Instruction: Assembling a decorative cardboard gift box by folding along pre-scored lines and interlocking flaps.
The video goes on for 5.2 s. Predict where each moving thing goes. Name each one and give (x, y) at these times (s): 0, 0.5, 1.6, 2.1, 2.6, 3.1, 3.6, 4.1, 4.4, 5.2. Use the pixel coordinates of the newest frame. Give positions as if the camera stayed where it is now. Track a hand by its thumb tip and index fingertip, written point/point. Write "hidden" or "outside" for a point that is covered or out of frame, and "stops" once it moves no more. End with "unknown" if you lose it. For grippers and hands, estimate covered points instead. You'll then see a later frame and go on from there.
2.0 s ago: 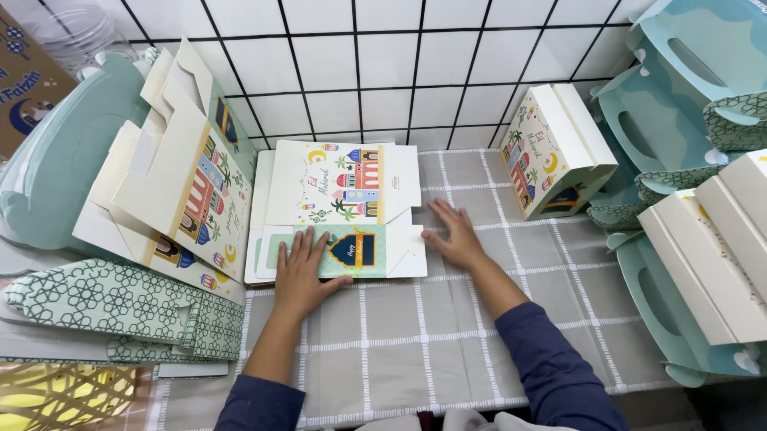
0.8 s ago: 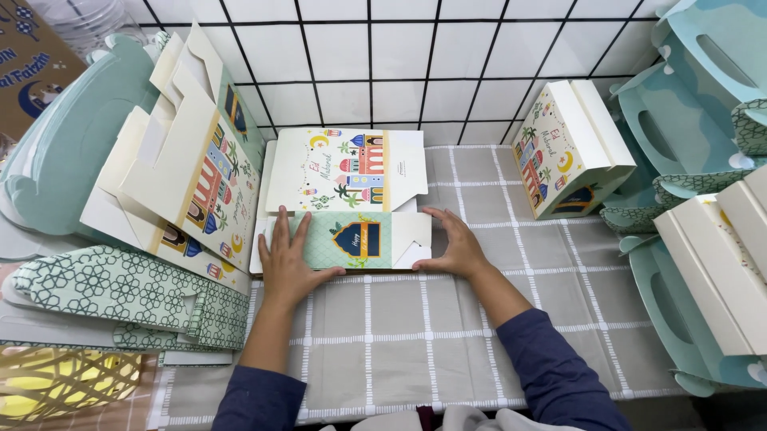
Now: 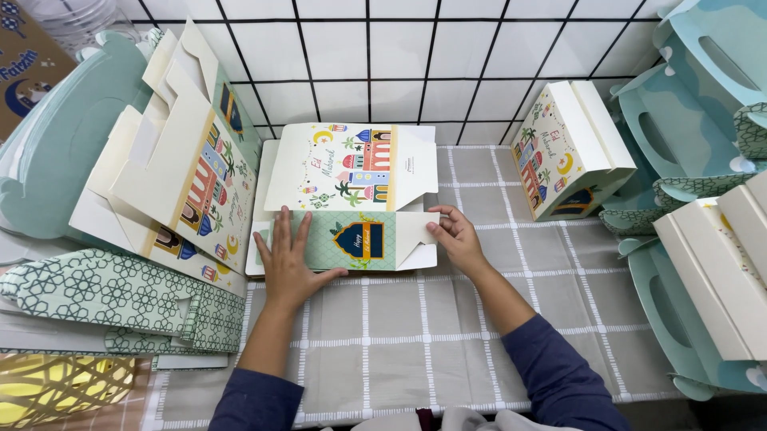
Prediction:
Eid Mubarak cardboard gift box: (350, 198) (345, 193) (339, 207) (339, 207) (338, 208) (343, 215) (346, 217) (341, 204) stops
left hand: (348, 271)/(309, 212) (341, 261)/(313, 221) (324, 250)/(330, 241) (349, 264)/(336, 234) (358, 273)/(337, 233) (362, 282)/(340, 240) (362, 281)/(343, 238) (362, 268)/(337, 227) stops
right hand: (430, 225)/(430, 211) (422, 240)/(424, 228) (405, 274)/(406, 252) (402, 263)/(389, 240) (399, 264)/(387, 246) (401, 276)/(389, 256) (402, 278)/(389, 257) (399, 260)/(388, 239) (399, 261)/(389, 239) (414, 234)/(427, 204)

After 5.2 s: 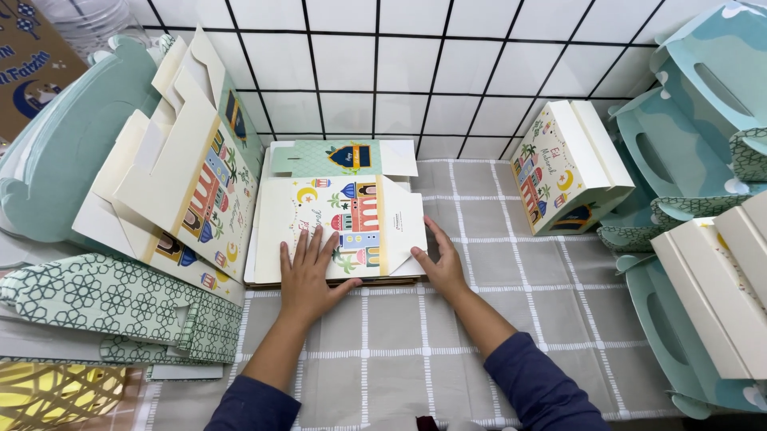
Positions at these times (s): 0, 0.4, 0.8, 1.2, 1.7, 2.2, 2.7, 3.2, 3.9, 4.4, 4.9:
Eid Mubarak cardboard gift box: (342, 213) (341, 211) (347, 204) (350, 193) (356, 191) (364, 190) (373, 183) (365, 181) (373, 219) (375, 221) (385, 211)
left hand: (362, 281)/(337, 234) (359, 280)/(339, 236) (358, 274)/(333, 229) (345, 265)/(319, 225) (335, 258)/(314, 225) (365, 280)/(341, 235) (356, 281)/(331, 236) (336, 272)/(325, 235) (334, 271)/(303, 234) (326, 258)/(244, 231) (314, 253)/(295, 232)
right hand: (413, 248)/(426, 218) (415, 251)/(419, 232) (427, 245)/(434, 225) (415, 268)/(426, 247) (395, 291)/(411, 259) (377, 307)/(385, 272) (367, 312)/(358, 286) (400, 303)/(406, 288) (382, 308)/(386, 237) (403, 307)/(405, 230) (422, 270)/(449, 207)

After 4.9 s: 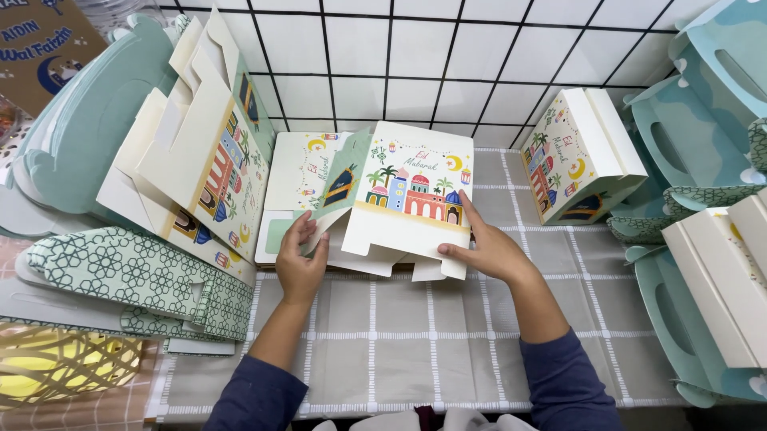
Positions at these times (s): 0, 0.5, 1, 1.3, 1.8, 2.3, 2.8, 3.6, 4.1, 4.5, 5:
Eid Mubarak cardboard gift box: (398, 194) (373, 177) (388, 178) stops
left hand: (326, 236)/(308, 214) (316, 238)/(302, 208) (322, 239)/(333, 229) (318, 236)/(334, 221) (337, 241)/(336, 220) (333, 242)/(333, 223) (337, 243)/(335, 223) (330, 252)/(326, 220) (330, 246)/(329, 224) (360, 247)/(340, 227) (362, 247)/(341, 223)
right hand: (434, 253)/(462, 192) (421, 247)/(446, 195) (442, 250)/(440, 231) (442, 249)/(435, 226) (426, 248)/(429, 220) (417, 245)/(426, 213) (407, 253)/(419, 216) stops

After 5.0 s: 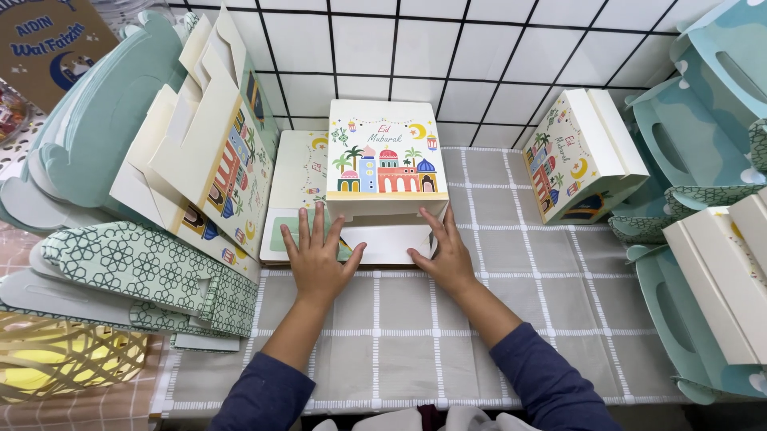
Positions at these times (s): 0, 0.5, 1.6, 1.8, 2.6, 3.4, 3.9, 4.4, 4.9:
Eid Mubarak cardboard gift box: (386, 177) (386, 177) (385, 178) (379, 178) (381, 179) (415, 158) (438, 154) (436, 153) (448, 164)
left hand: (365, 245)/(343, 221) (359, 248)/(344, 217) (362, 241)/(357, 221) (352, 237)/(335, 212) (361, 245)/(349, 220) (388, 199)/(340, 155) (412, 167)/(357, 115) (420, 179)/(356, 120) (445, 198)/(389, 130)
right hand: (408, 252)/(421, 209) (409, 251)/(422, 208) (403, 255)/(421, 210) (404, 258)/(427, 209) (419, 227)/(453, 190) (447, 175)/(487, 143) (469, 166)/(514, 124) (454, 174)/(516, 122) (467, 181)/(532, 126)

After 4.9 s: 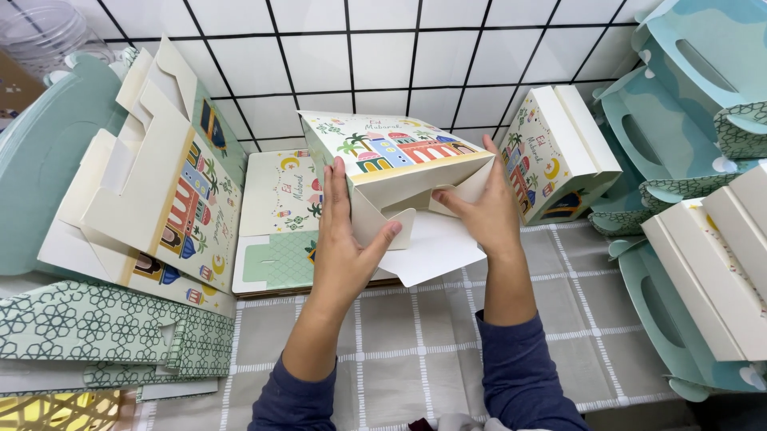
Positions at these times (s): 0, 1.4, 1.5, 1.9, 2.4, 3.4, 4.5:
Eid Mubarak cardboard gift box: (404, 182) (405, 179) (403, 180) (401, 183) (402, 183) (388, 176) (402, 169)
left hand: (400, 220)/(336, 155) (392, 215)/(310, 154) (383, 215)/(305, 152) (365, 223)/(302, 154) (387, 224)/(293, 143) (349, 196)/(264, 150) (360, 199)/(355, 184)
right hand: (428, 196)/(490, 133) (434, 204)/(493, 136) (431, 203)/(492, 135) (431, 201)/(488, 137) (428, 203)/(495, 135) (469, 233)/(482, 178) (435, 192)/(456, 173)

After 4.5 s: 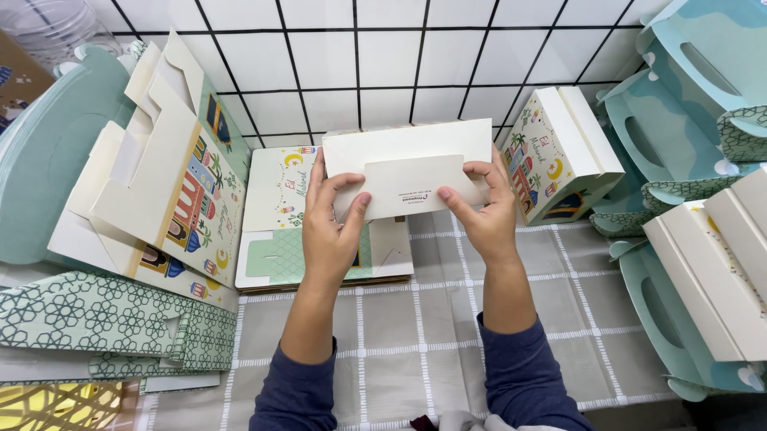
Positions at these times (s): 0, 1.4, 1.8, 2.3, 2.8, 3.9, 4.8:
Eid Mubarak cardboard gift box: (409, 168) (390, 162) (389, 162) (403, 164) (405, 171) (402, 177) (398, 180)
left hand: (367, 196)/(362, 181) (344, 204)/(346, 207) (351, 213)/(347, 212) (369, 198)/(300, 149) (381, 197)/(320, 154) (383, 202)/(316, 145) (379, 199)/(316, 146)
right hand: (441, 191)/(462, 173) (422, 212)/(434, 201) (422, 213)/(433, 202) (432, 192)/(499, 143) (426, 189)/(489, 138) (416, 197)/(491, 134) (420, 192)/(472, 146)

